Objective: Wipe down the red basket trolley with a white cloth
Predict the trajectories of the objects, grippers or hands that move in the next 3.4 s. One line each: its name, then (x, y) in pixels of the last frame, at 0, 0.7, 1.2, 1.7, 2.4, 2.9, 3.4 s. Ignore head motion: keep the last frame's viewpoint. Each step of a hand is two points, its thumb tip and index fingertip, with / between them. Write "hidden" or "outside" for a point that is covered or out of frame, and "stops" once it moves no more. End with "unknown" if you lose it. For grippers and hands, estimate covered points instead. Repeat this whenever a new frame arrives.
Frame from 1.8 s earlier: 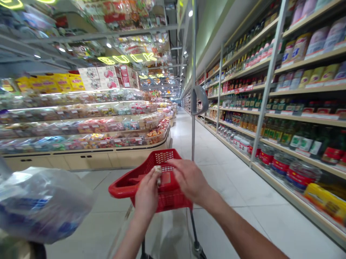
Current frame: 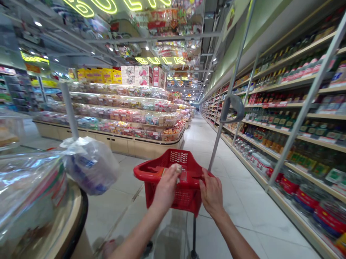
white cloth: (177, 170) (161, 167) (174, 168) (191, 170) (176, 166) (164, 168) (174, 169)
left hand: (173, 180)/(179, 171) (165, 180)/(171, 170) (171, 180)/(177, 171) (185, 182)/(192, 173) (176, 175)/(182, 168) (169, 179)/(176, 169) (171, 180)/(177, 171)
right hand: (202, 181)/(203, 169) (205, 178)/(206, 168) (206, 178)/(207, 167) (207, 179)/(208, 167) (211, 181)/(213, 166) (211, 180)/(213, 167) (200, 179)/(197, 174)

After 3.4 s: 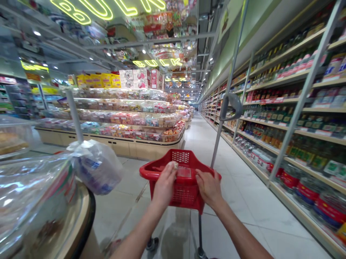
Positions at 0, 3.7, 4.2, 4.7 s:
red basket trolley: (177, 178) outside stops
right hand: (200, 175)/(197, 170) outside outside unknown

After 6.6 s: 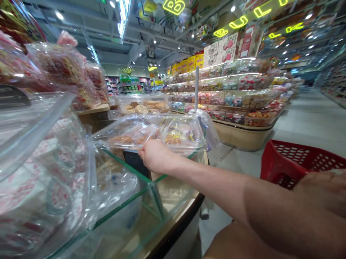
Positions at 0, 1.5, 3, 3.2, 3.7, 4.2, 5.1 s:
red basket trolley: (303, 173) (303, 173) (332, 190) (324, 188) (327, 188) (319, 185) (334, 187)
white cloth: (336, 172) (338, 154) outside outside outside outside outside
black smartphone: (136, 165) (142, 170) hidden hidden hidden hidden hidden
left hand: outside outside/(333, 140) (338, 185)/(338, 169) (325, 181)/(325, 166) (331, 184)/(335, 170) (311, 178)/(310, 164) (318, 179)/(307, 166)
right hand: (140, 154)/(143, 161) (332, 165)/(322, 153) outside outside outside outside outside

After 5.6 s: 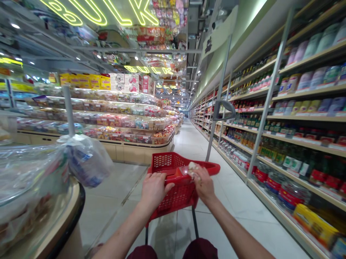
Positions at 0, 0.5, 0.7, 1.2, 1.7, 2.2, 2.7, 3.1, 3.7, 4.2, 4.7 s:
red basket trolley: (174, 183) (171, 185) (168, 184) (166, 187) (165, 191) (168, 193) (172, 194) (174, 193) stops
white cloth: (192, 169) (193, 169) (193, 168) (212, 170) (211, 176) (202, 177) (201, 181) (206, 181) (215, 176) (212, 178) (213, 178)
left hand: (172, 185)/(165, 182) (170, 179)/(166, 184) (176, 183)/(174, 181) (174, 190)/(171, 181) (176, 192)/(173, 181) (167, 200)/(165, 187) (170, 205)/(171, 186) (172, 208)/(174, 187) (172, 212)/(175, 188) stops
right hand: (197, 176)/(192, 173) (196, 174)/(191, 173) (197, 173)/(192, 172) (215, 176)/(210, 177) (211, 178)/(207, 174) (209, 180)/(205, 175) (209, 183)/(203, 179) (212, 184)/(208, 182) (217, 177)/(213, 173) (218, 184)/(211, 181) (221, 181)/(214, 178)

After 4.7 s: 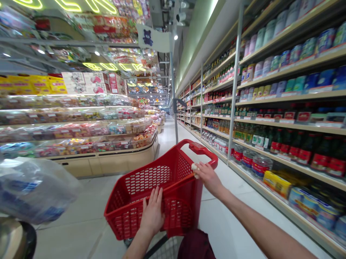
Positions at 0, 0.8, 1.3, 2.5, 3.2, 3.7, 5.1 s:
white cloth: (195, 170) (190, 174) (197, 165) (204, 177) (194, 191) (195, 185) (202, 163)
right hand: (203, 170)/(197, 169) (196, 176)/(189, 173) (197, 174)/(190, 164) (211, 185)/(204, 176) (202, 193)/(194, 186) (205, 185)/(196, 180) (200, 168)/(194, 164)

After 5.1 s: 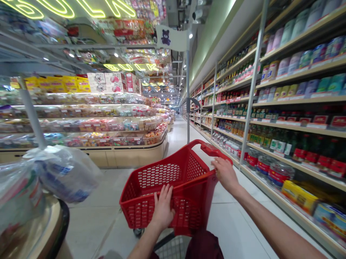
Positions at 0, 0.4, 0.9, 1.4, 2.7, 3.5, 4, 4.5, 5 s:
white cloth: (215, 164) (207, 167) (213, 165) (194, 183) hidden (127, 201) (137, 197) (146, 197) (160, 194)
left hand: (168, 214)/(171, 188) (167, 213)/(171, 188) (168, 213)/(171, 188) (196, 183)/(197, 175) unknown
right hand: (212, 169)/(207, 165) (207, 171)/(201, 167) (210, 168)/(206, 165) (194, 172)/(195, 161) (189, 181)/(190, 183) (189, 182)/(190, 185) (189, 182)/(190, 183) (192, 183)/(192, 183) (195, 184)/(193, 182)

